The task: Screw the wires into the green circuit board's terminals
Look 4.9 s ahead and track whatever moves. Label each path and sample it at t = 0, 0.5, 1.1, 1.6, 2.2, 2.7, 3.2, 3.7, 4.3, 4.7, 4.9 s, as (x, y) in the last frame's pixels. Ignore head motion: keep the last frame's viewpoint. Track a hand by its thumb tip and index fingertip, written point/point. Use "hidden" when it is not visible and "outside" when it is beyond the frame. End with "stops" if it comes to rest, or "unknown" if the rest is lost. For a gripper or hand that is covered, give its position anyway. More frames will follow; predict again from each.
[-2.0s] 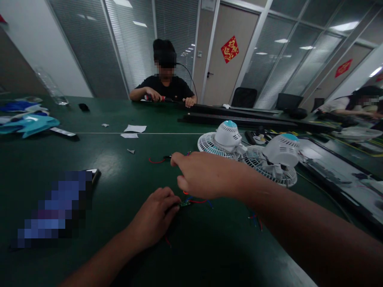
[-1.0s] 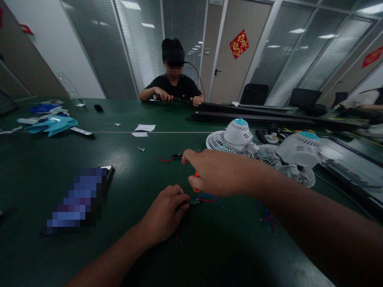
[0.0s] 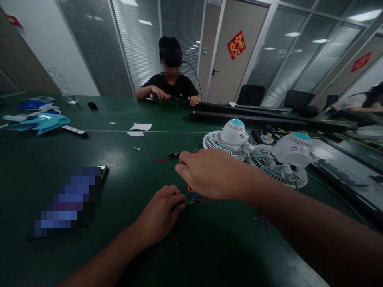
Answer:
right hand: (177, 167)/(183, 171) (184, 171)/(182, 168) (184, 174)/(180, 165) (186, 176)/(180, 166) (185, 176)/(179, 165) (185, 177)/(179, 165) (175, 172)/(184, 172) (186, 177)/(178, 166) (186, 180)/(179, 166) (176, 175)/(184, 171) (186, 174)/(190, 174)

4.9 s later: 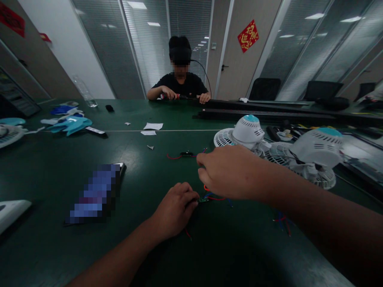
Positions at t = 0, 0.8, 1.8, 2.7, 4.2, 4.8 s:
orange-handled screwdriver: (207, 187) (207, 180) (204, 182) (206, 176) stops
right hand: (200, 171)/(203, 172) (202, 176)/(194, 165) (195, 161)/(200, 159) (199, 172)/(196, 156) (198, 173)/(194, 164) (191, 174)/(194, 167)

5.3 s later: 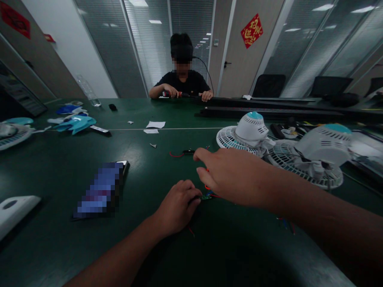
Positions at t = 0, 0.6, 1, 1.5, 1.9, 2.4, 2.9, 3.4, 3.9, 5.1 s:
orange-handled screwdriver: (208, 183) (208, 176) (209, 175) (208, 184) (208, 184) (210, 176) (210, 176) (210, 177) (210, 177) (209, 185)
right hand: (201, 168)/(200, 165) (202, 173)/(198, 163) (199, 172)/(198, 163) (200, 167)/(200, 163) (204, 170)/(200, 164) (203, 172)/(199, 164) (193, 166)/(201, 166) (203, 169)/(199, 161) stops

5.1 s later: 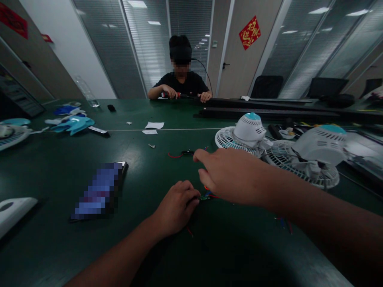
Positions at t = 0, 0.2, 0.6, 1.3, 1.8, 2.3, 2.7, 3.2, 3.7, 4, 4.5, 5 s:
orange-handled screwdriver: (207, 186) (208, 179) (208, 178) (208, 186) (208, 181) (208, 178) (208, 181) (208, 185) (208, 182) (208, 179) (207, 174) (207, 181)
right hand: (202, 171)/(198, 163) (202, 172)/(197, 164) (202, 174)/(197, 163) (198, 171)/(202, 169) (203, 173)/(198, 164) (203, 175)/(196, 164) (194, 169)/(202, 167) (205, 168)/(202, 164) (204, 171)/(200, 162) (204, 174)/(200, 164) (195, 175)/(197, 163) (200, 163)/(202, 163)

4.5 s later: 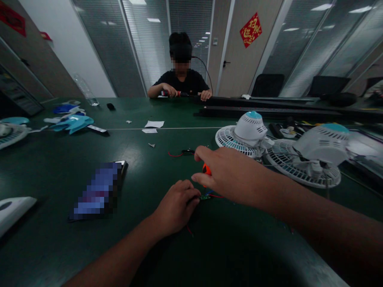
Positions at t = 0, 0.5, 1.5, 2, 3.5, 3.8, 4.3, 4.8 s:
right hand: (195, 174)/(197, 163) (201, 162)/(202, 163) (202, 170)/(201, 164) (202, 171)/(201, 165) (203, 173)/(201, 166) (204, 174)/(200, 165) (204, 175)/(198, 164) (199, 178)/(197, 162)

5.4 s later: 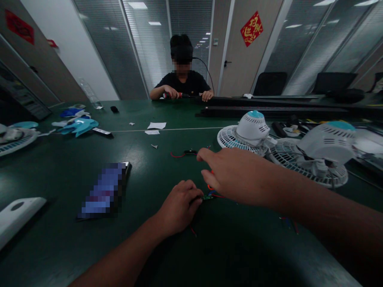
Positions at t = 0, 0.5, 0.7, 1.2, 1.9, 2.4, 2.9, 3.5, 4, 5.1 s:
right hand: (207, 171)/(203, 165) (208, 174)/(203, 164) (209, 174)/(204, 164) (208, 175)/(202, 163) (211, 167)/(206, 162) (211, 171)/(203, 161) (210, 173)/(203, 161) (209, 172)/(203, 163) (210, 167)/(210, 164) (208, 175)/(201, 159)

